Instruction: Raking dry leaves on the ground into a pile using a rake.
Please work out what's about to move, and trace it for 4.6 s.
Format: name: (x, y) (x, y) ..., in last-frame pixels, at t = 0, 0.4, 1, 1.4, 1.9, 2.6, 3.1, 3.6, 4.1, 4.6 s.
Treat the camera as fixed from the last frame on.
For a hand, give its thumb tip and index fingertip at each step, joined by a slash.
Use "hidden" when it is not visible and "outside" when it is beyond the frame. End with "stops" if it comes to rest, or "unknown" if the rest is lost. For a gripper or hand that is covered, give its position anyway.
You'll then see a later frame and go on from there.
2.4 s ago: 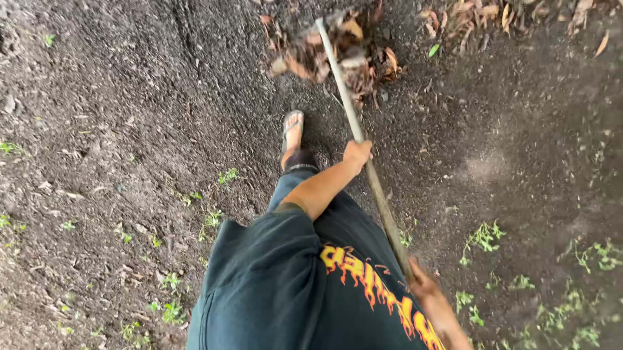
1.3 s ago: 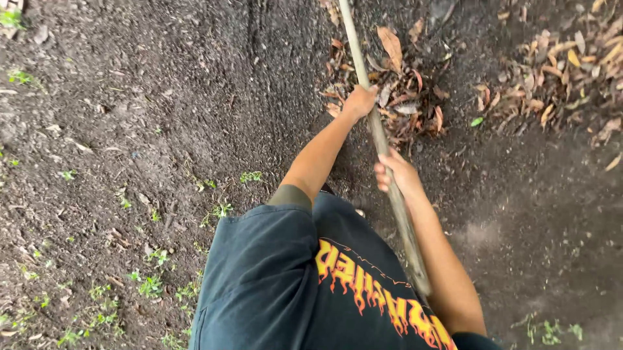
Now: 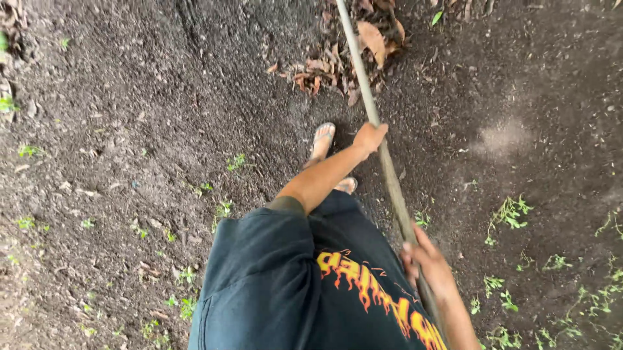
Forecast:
wooden-handled rake: (372, 115) outside (375, 46) (379, 126) (403, 186) (406, 68) (409, 117) (417, 209) (396, 193) (304, 128)
small pile of dry brown leaves: (349, 51) (349, 51) (349, 51) (349, 51) (365, 102) (364, 82) (364, 82) (372, 113) (367, 121) (367, 121)
left hand: (387, 125)/(381, 137) (384, 32)/(374, 49) (388, 62)/(369, 60) (382, 142)/(387, 132) (412, 198)/(403, 203) (411, 89)/(395, 98) (419, 136)/(402, 133) (421, 219)/(404, 210) (405, 196)/(401, 205) (320, 126)/(323, 136)
right hand: (406, 247)/(410, 224) (374, 57)/(374, 47) (393, 121)/(395, 118) (406, 225)/(401, 213) (431, 347)/(430, 321) (407, 122)/(404, 115) (415, 189)/(420, 174) (432, 330)/(436, 306) (427, 340)/(431, 306) (339, 200)/(341, 173)

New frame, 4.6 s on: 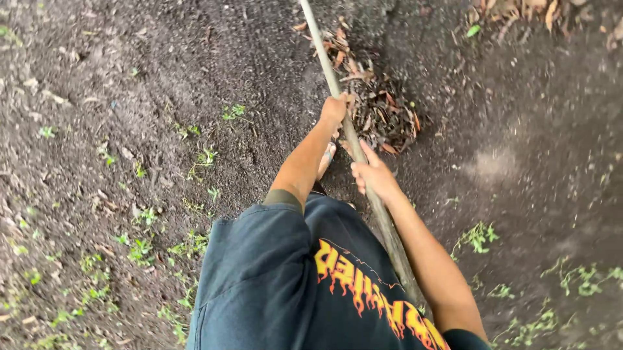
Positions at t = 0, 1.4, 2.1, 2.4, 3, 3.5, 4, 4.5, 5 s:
wooden-handled rake: (334, 86) (393, 260) (414, 211) (414, 202) (395, 274) (382, 326) (425, 275) (432, 256) (400, 310)
small pile of dry brown leaves: (378, 109) (386, 159) (394, 172) (394, 172) (387, 193) (383, 241) (382, 220) (382, 220) (387, 229)
left hand: (346, 92)/(344, 105) (403, 275)/(398, 278) (418, 221)/(408, 218) (419, 216)/(406, 205) (395, 276)/(392, 271) (385, 338)/(378, 335) (424, 282)/(417, 275) (429, 273)/(425, 255) (399, 309)/(393, 297)
right hand: (354, 167)/(361, 141) outside (411, 262)/(409, 254) (411, 254)/(412, 236) outside/(398, 341) outside (411, 344)/(411, 327) (420, 313)/(423, 295) outside

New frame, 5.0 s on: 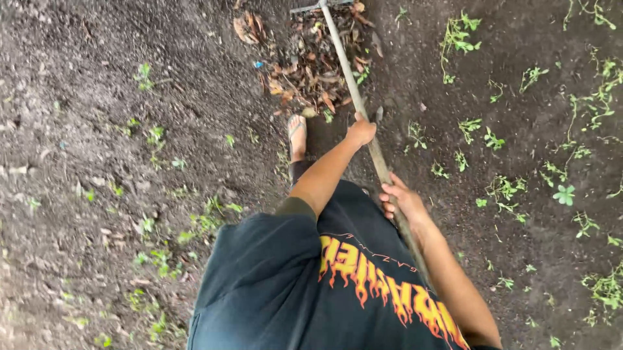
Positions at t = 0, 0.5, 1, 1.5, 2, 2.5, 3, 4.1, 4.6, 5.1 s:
wooden-handled rake: (358, 105) (390, 182) (328, 137) (270, 90) (325, 140) (392, 208) (393, 233) (413, 278) (447, 287) (430, 253)
small pile of dry brown leaves: (316, 60) (321, 101) (326, 94) (326, 94) (324, 95) (346, 126) (346, 154) (365, 204) (392, 236) (392, 220)
left hand: (375, 122)/(366, 119) (407, 196)/(405, 197) (347, 142)/(348, 150) (301, 106)/(297, 105) (354, 143)/(342, 148) (417, 212)/(407, 204) (425, 233)/(422, 235) (440, 283)/(427, 272) (458, 283)/(455, 284) (438, 248)/(436, 250)
right hand: (386, 184)/(389, 170) (425, 303)/(426, 273) (364, 231)/(363, 202) (301, 149)/(301, 136) (384, 223)/(379, 211) (468, 291)/(454, 273) (443, 290)/(441, 286) (462, 344)/(451, 336) outside outside/(471, 337)

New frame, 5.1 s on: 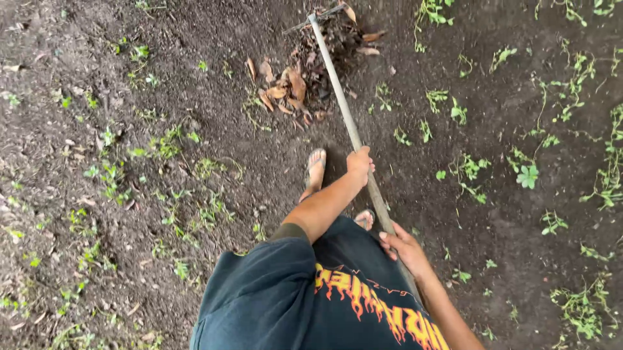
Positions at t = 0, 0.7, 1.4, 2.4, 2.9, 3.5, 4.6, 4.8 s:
wooden-handled rake: (352, 131) (332, 52) (349, 117) (372, 114) (368, 88) (384, 147) (333, 125) (303, 107)
small pile of dry brown leaves: (311, 70) (291, 31) (298, 59) (315, 100) stops
left hand: (368, 147)/(367, 152) (352, 79)/(355, 89) (364, 149)/(362, 150) (387, 134)/(383, 141) (383, 114)/(369, 113) (399, 172)/(396, 173) (352, 133)/(342, 136) (323, 112)/(314, 118)
right hand: (381, 236)/(378, 222) (337, 85)/(336, 92) (371, 186)/(366, 188) (385, 197)/(388, 204) (372, 135)/(370, 137) (400, 218)/(394, 218) (363, 209)/(359, 200) (333, 173)/(331, 165)

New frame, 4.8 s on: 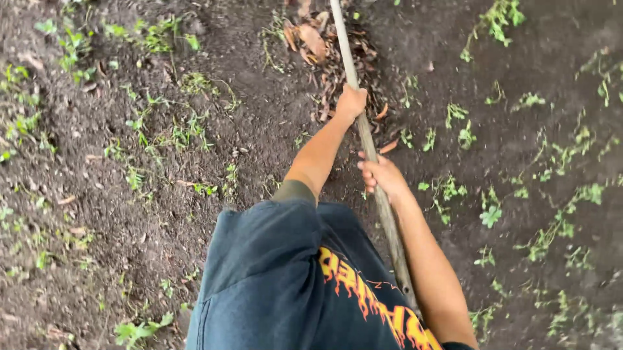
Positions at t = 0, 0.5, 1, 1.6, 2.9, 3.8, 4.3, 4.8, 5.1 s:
wooden-handled rake: (351, 76) (334, 97) (362, 195) (372, 195) (367, 228) (358, 258) (354, 226) (358, 278) (361, 318)
small pile of dry brown leaves: (336, 63) (336, 63) (349, 109) (354, 149) (352, 153) (347, 186) (347, 186) (352, 193) (351, 209)
left hand: (364, 88)/(350, 88) (353, 113)/(336, 111) (377, 208)/(370, 212) (382, 196)/(383, 203) (366, 239)/(369, 230) (368, 254)/(356, 247) (367, 223)/(357, 220) (365, 284)/(362, 283) (372, 336)/(360, 323)
right hand: (361, 165)/(359, 155) (360, 196)/(358, 192) (405, 328)/(400, 318) (382, 317)/(378, 303) (374, 334)/(369, 323) outside (358, 303)/(356, 304) outside outside

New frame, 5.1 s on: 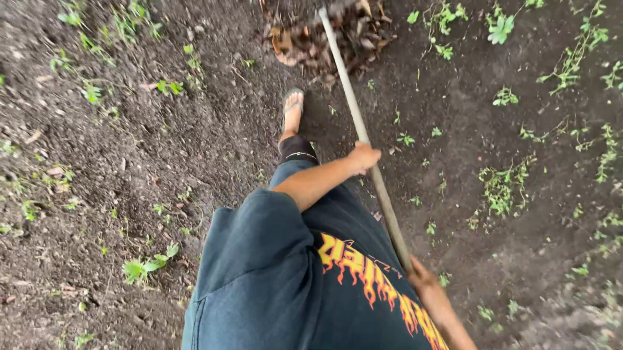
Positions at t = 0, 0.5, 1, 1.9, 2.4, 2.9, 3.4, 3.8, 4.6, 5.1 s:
wooden-handled rake: (359, 124) (373, 67) outside (383, 104) (386, 160) (384, 179) (307, 72) (273, 21) (347, 163) (372, 233)
small pile of dry brown leaves: (329, 39) (325, 29) (325, 29) (326, 56) (325, 78) (339, 91) (337, 58) (337, 58) (345, 93) (349, 146)
left hand: (379, 152)/(364, 150) (385, 91)/(369, 92) outside (388, 117)/(384, 115) (390, 167)/(376, 165) (391, 184)/(387, 186) (322, 74)/(325, 78) (289, 41)/(294, 42) (370, 173)/(364, 179) (388, 246)/(379, 242)
right hand: (406, 273)/(403, 255) (392, 192)/(387, 184) outside (393, 191)/(388, 182) (394, 227)/(399, 207) (402, 329)/(410, 296) (334, 147)/(340, 119) (288, 57)/(295, 39) (381, 246)/(384, 223) outside/(419, 324)

